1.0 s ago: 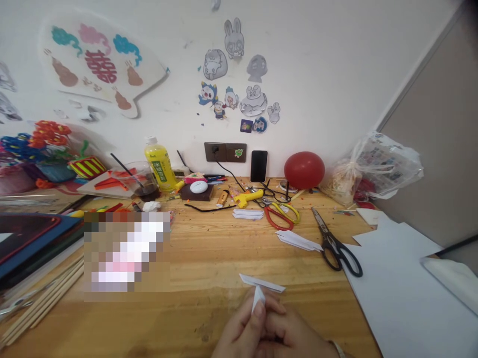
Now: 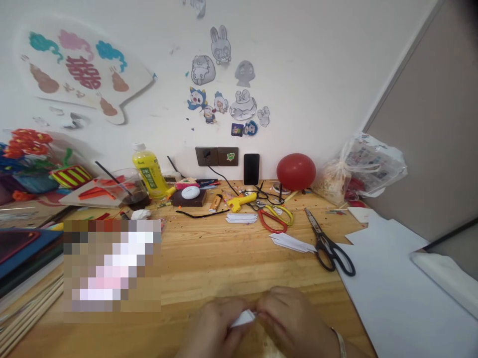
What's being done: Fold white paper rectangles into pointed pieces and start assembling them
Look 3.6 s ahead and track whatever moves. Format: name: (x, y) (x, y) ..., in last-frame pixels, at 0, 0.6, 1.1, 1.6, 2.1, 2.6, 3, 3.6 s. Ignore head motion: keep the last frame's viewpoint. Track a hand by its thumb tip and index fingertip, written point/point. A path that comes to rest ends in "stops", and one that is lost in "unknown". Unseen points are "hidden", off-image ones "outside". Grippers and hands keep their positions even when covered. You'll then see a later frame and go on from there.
stack of folded white paper pieces: (242, 319) (228, 307) (217, 295) (219, 294) (226, 320) (226, 325) (227, 318) (236, 336)
folded white paper strip: (255, 312) (257, 302) (254, 286) (256, 298) (252, 307) (254, 309) (251, 321) (248, 335)
left hand: (245, 318)/(254, 325) (244, 299)/(236, 333) (235, 287)/(232, 297) (240, 289)/(236, 310) (214, 282)/(257, 293) (217, 285)/(258, 301) (233, 310)/(262, 310) (233, 308)/(269, 318)
right hand: (259, 312)/(257, 324) (270, 301)/(274, 309) (272, 287)/(285, 299) (267, 305)/(274, 324) (264, 321)/(259, 343) (267, 323)/(264, 350) (266, 333)/(265, 353) (258, 348)/(238, 340)

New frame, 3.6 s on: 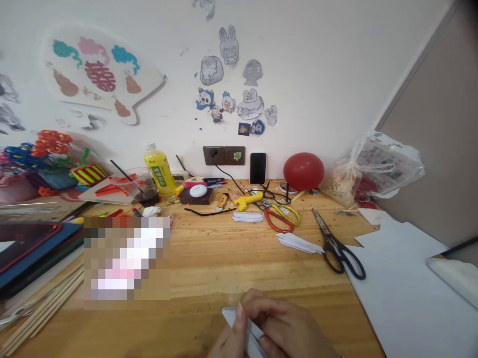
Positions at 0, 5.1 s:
stack of folded white paper pieces: (243, 331) (227, 293)
left hand: (240, 304)/(276, 317) (234, 284)/(249, 298)
right hand: (265, 344)/(245, 336) (254, 221)/(253, 219)

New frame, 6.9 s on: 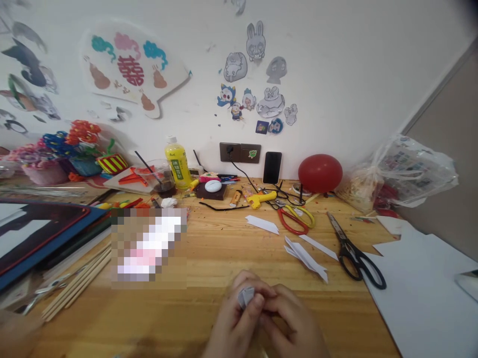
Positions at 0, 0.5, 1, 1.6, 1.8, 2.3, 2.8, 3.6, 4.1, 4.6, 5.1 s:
stack of folded white paper pieces: (246, 297) (249, 302) (264, 315) (275, 330) (275, 328) (278, 300) (278, 304) (278, 305) (279, 306) (279, 304) (276, 290)
left hand: (262, 294)/(273, 300) (264, 299)/(272, 300) (273, 317)/(282, 308) (300, 344)/outside (285, 312)/(285, 342) (284, 314)/(287, 327) (268, 317)/(279, 313) (264, 315)/(270, 322) (264, 318)/(269, 329) (266, 312)/(273, 322) (263, 299)/(269, 299)
right hand: (263, 314)/(251, 314) (263, 311)/(248, 311) (279, 324)/(264, 299) (286, 338)/(269, 320) (287, 303)/(279, 296) (283, 284)/(276, 277) (284, 307)/(278, 304) (278, 308)/(275, 309) (278, 310)/(275, 310) (280, 307)/(273, 306) (292, 287)/(287, 286)

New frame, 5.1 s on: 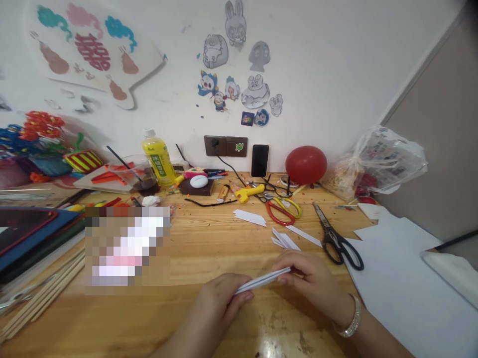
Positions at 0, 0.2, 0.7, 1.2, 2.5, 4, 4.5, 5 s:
stack of folded white paper pieces: (261, 281) (261, 283) (251, 305) (227, 265) (217, 265) (205, 259) stops
bunch of folded white paper pieces: (250, 218) (250, 218) (250, 218) (245, 216) (240, 281) (232, 280) (232, 281) (233, 285)
left hand: (248, 291)/(255, 291) (248, 290)/(252, 301) (256, 306)/(266, 315) (242, 266)/(234, 279) (238, 263)/(235, 286) (228, 256)/(230, 262) (228, 256)/(230, 262) (227, 260)/(229, 262)
right hand: (276, 278)/(272, 277) (276, 277)/(272, 279) (256, 301)/(254, 313) (247, 216)/(248, 208) (249, 289)/(243, 289) (242, 327)/(234, 284) (243, 330)/(233, 283) (243, 323)/(233, 291)

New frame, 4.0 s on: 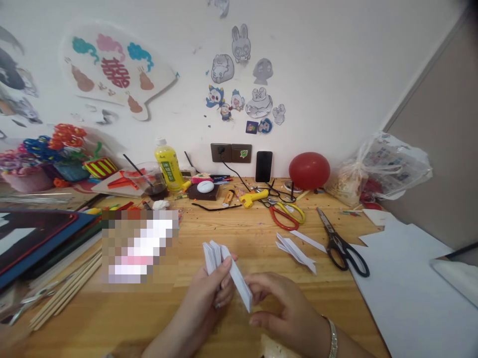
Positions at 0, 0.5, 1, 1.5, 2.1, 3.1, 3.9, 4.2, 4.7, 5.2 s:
stack of folded white paper pieces: (212, 261) (212, 261) (213, 263) (212, 263) (211, 257) (209, 263) (227, 271) (216, 262) (218, 263) (224, 261)
bunch of folded white paper pieces: (238, 279) (238, 280) (239, 284) (236, 282) (227, 258) stops
bunch of pointed white paper pieces: (297, 253) (297, 253) (297, 253) (297, 253) (292, 245) (249, 274) (283, 266) (287, 243) (305, 240) (305, 240)
folded white paper strip: hidden hidden hidden hidden hidden (250, 286) (256, 274) (256, 274) (253, 258) (259, 255)
left hand: (234, 258)/(235, 264) (234, 258)/(236, 264) (232, 262)/(235, 265) (236, 258)/(229, 270) (230, 255)/(228, 253) (232, 260)/(228, 268) (243, 271)/(244, 277) (228, 257)/(226, 273) (218, 264)/(217, 276) (222, 268)/(221, 259)
right hand: (247, 325)/(239, 285) (248, 328)/(238, 283) (248, 322)/(238, 291) (260, 300)/(254, 274) (292, 245)/(292, 262) (259, 296)/(250, 294) (279, 254)/(272, 262) (286, 248)/(282, 239) (262, 281)/(251, 279) (260, 286)/(241, 275)

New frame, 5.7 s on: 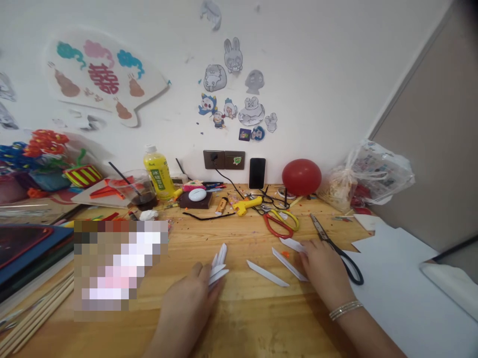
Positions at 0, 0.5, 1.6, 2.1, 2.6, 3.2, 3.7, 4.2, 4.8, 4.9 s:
stack of folded white paper pieces: (217, 275) (220, 274) (229, 296) (235, 304) (233, 296) (234, 307) (237, 309) (246, 326) (231, 303) (230, 301)
bunch of folded white paper pieces: (220, 257) (223, 257) (248, 267) (255, 278) (246, 265) (244, 269) (244, 270) (256, 281) (247, 296) (246, 296)
bunch of pointed white paper pieces: (294, 245) (297, 241) (264, 267) (270, 278) (253, 280) (254, 292) (260, 291) (260, 283) (249, 302) (248, 301)
left hand: (216, 276)/(210, 278) (209, 280)/(212, 278) (231, 298)/(238, 299) (254, 303)/(255, 304) (247, 295)/(248, 312) (243, 303)/(251, 286) (247, 306)/(252, 285) (254, 324)/(265, 293) (254, 300)/(257, 302) (253, 300)/(256, 305)
right hand: (305, 252)/(298, 251) (296, 242)/(293, 250) (265, 278)/(258, 282) (253, 286)/(251, 291) (263, 278)/(260, 287) (253, 295)/(263, 310) (260, 298)/(267, 316) (259, 301)/(266, 317) (254, 302)/(251, 319) (255, 304)/(253, 325)

